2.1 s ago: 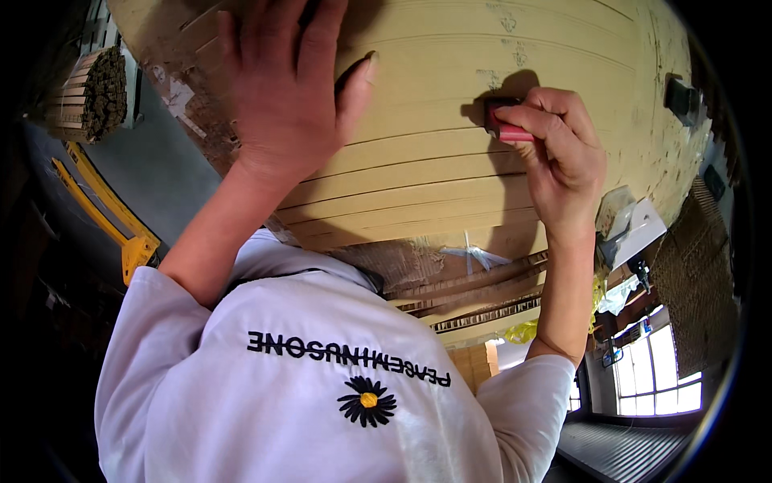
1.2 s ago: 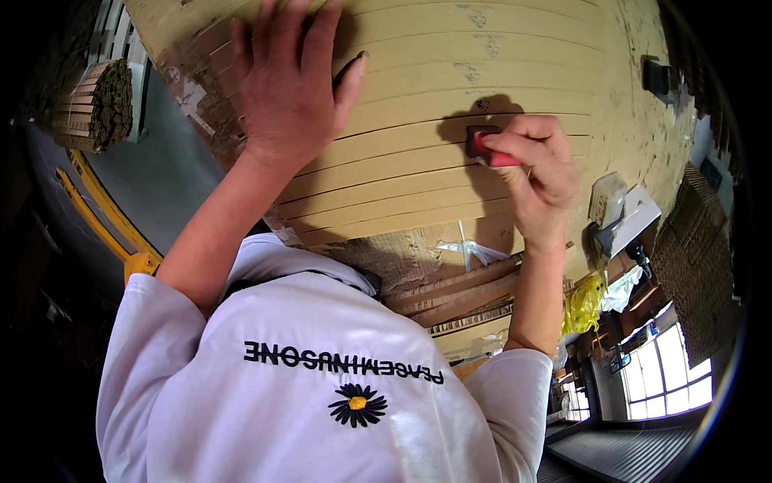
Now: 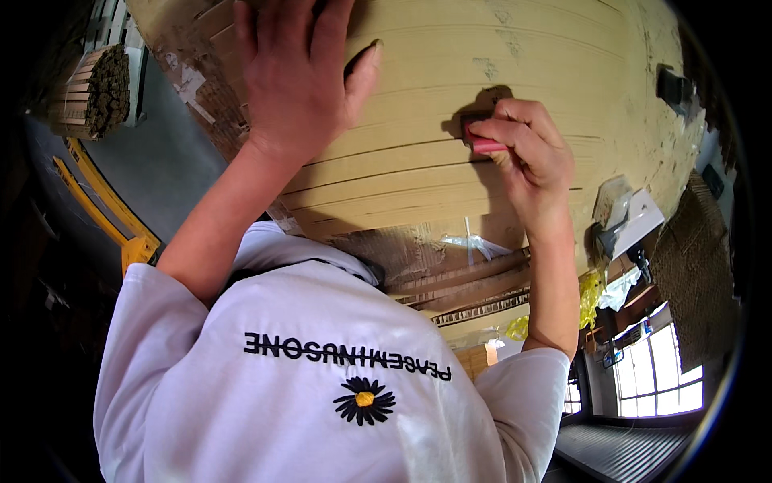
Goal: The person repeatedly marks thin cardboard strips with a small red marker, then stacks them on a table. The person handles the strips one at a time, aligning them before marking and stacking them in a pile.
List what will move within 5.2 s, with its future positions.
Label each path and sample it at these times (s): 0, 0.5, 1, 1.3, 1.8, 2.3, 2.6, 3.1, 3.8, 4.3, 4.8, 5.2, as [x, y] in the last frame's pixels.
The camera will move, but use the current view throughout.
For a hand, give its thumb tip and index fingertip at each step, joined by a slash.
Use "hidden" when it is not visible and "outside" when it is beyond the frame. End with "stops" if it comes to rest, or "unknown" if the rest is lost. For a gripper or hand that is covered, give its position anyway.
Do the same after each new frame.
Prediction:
small red stamp marker: [482, 136] [479, 170] [463, 162] [460, 159] [464, 152] [463, 183] [459, 178] [460, 174] [465, 201] [465, 191] [459, 192] [476, 191]
right hand: [496, 142]/[479, 127] [481, 177]/[483, 164] [469, 171]/[462, 158] [469, 166]/[459, 153] [479, 160]/[477, 147] [465, 189]/[462, 181] [465, 183]/[462, 175] [468, 175]/[458, 169] [469, 204]/[469, 197] [464, 198]/[462, 190] [468, 194]/[460, 188] [491, 195]/[491, 185]

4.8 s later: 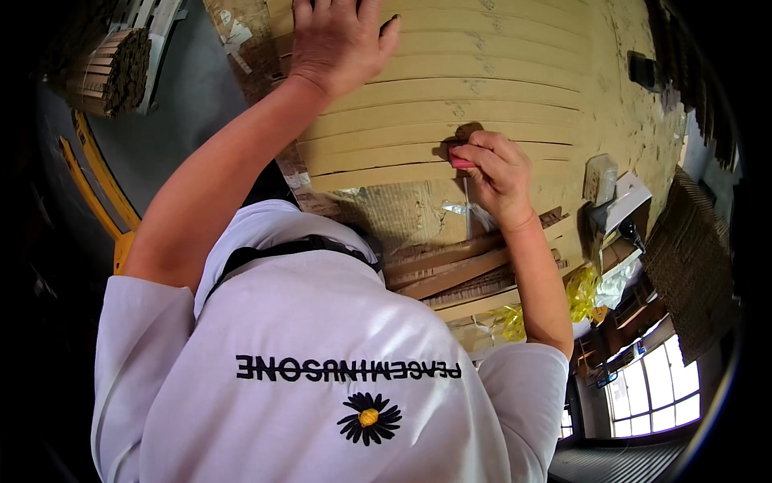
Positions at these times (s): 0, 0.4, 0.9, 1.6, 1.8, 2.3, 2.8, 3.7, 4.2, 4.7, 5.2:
small red stamp marker: [460, 157] [475, 154] [491, 181] [484, 174] [483, 174] [586, 154] [517, 157] [514, 156] [579, 170] [590, 188] [590, 188]
first batch of cardboard strips: [434, 82] [434, 82] [434, 82] [434, 82] [434, 82] [434, 82] [434, 82] [434, 82] [434, 82] [425, 53] [425, 65]
right hand: [467, 161]/[460, 151] [487, 158]/[488, 147] [489, 186]/[492, 176] [485, 177]/[482, 168] [485, 178]/[481, 169] [578, 159]/[586, 144] [508, 162]/[513, 151] [505, 154]/[508, 147] [579, 172]/[591, 173] [399, 163]/[402, 164] [399, 127]/[404, 134]

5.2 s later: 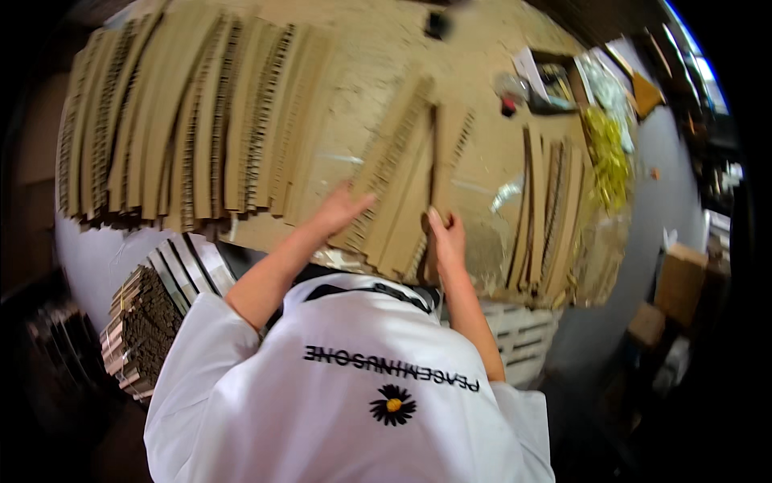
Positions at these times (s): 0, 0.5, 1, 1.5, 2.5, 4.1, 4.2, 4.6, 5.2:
first batch of cardboard strips: [402, 179] [380, 142] [148, 100] [187, 109] stops
second batch of cardboard strips: [539, 211] [539, 211] [539, 211] [539, 211] [541, 200] [437, 181] [435, 183] [424, 177] [423, 179]
left hand: [376, 203]/[368, 193] [365, 193]/[338, 168] [114, 133]/[87, 107] [159, 98]/[150, 71] [516, 233]/[499, 222] [363, 166]/[352, 146] [348, 165]/[336, 146] [346, 166]/[334, 151] [347, 171]/[337, 167]
right hand: [429, 213]/[435, 211] [384, 186]/[383, 170] [145, 118]/[171, 105] [423, 185]/[433, 167] [525, 244]/[526, 228] [482, 206]/[496, 190] [484, 204]/[499, 187] [447, 186]/[464, 155] [481, 210]/[491, 187]

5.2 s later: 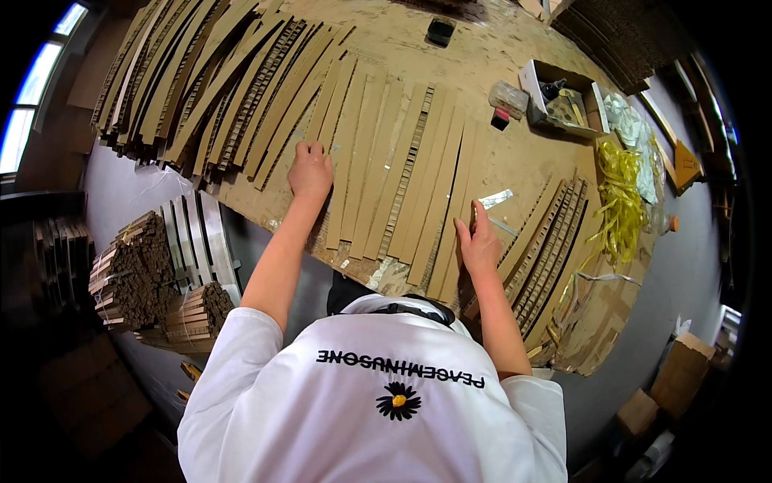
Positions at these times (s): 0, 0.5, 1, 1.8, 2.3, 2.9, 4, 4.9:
small red stamp marker: [501, 120] [501, 120] [501, 120] [501, 120] [501, 120] [501, 120] [488, 129] [488, 182]
second batch of cardboard strips: [396, 175] [392, 170] [395, 174] [386, 170] [374, 181] [366, 170] [382, 158] [382, 158]
left hand: [329, 158]/[321, 151] [330, 140]/[309, 123] [337, 145]/[325, 126] [338, 158]/[312, 130] [400, 298]/[400, 262] [336, 218]/[297, 200] [312, 163]/[298, 151] [314, 153]/[301, 142]
right hand: [458, 225]/[476, 202] [400, 173]/[408, 149] [409, 181]/[419, 160] [462, 174]/[471, 175] [427, 99]/[440, 95] [373, 71]/[383, 56] [488, 126]/[497, 129] [498, 179]/[495, 175]

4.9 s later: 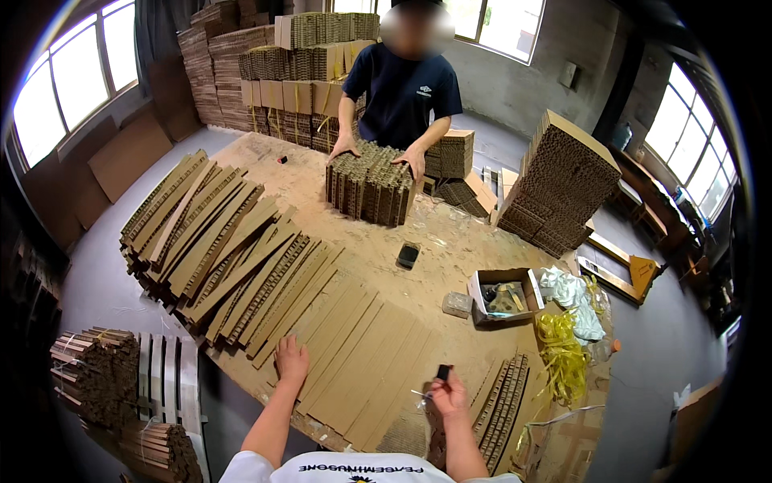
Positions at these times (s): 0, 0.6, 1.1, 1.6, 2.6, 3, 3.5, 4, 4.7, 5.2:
small red stamp marker: [443, 374] [391, 384] [400, 384] [374, 348] [330, 330] [330, 331] [331, 333] [330, 291] [350, 334] [349, 333]
left hand: [303, 348]/[294, 337] [313, 349]/[302, 338] [316, 351]/[307, 341] [315, 351]/[304, 339] [314, 361]/[303, 349] stops
right hand: [451, 371]/[449, 368] [401, 380]/[394, 379] [409, 379]/[401, 379] [378, 340]/[372, 340] [322, 334]/[320, 327] [322, 336]/[318, 328] [323, 337]/[318, 329] [331, 292]/[329, 287] [341, 336]/[337, 328] [342, 336]/[335, 329]

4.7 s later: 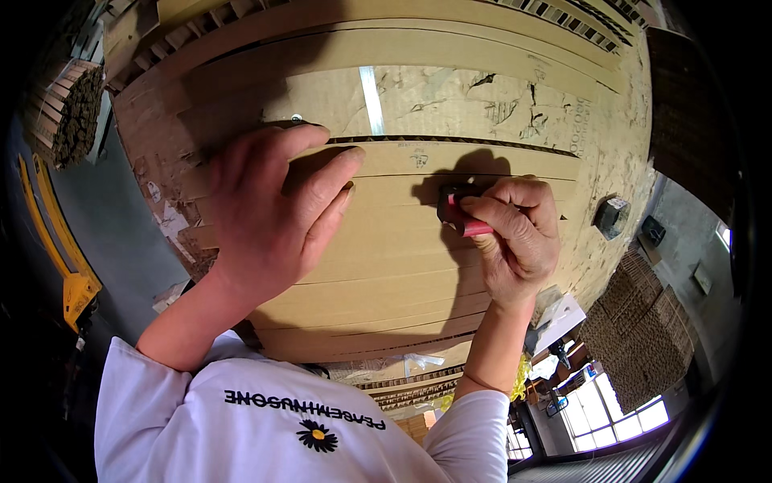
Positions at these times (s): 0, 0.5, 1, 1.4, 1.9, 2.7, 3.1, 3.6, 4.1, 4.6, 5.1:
small red stamp marker: [463, 214] [460, 202] [458, 198] [564, 232] [469, 227] [465, 227] [466, 225] [489, 251] [465, 253] [463, 246] [464, 245]
left hand: [326, 193]/[347, 156] [328, 193]/[348, 156] [330, 202]/[343, 157] [338, 202]/[346, 149] [339, 204]/[347, 150] [337, 209]/[344, 155] [333, 205]/[345, 153] [344, 217]/[350, 164] unknown
right hand: [453, 220]/[468, 199] [452, 211]/[465, 191] [453, 203]/[464, 185] [550, 247]/[564, 224] [460, 235]/[471, 217] [458, 233]/[467, 215] [459, 230]/[469, 212] [480, 262]/[493, 243] [456, 261]/[468, 243] [454, 255]/[464, 238] [461, 249]/[469, 236]

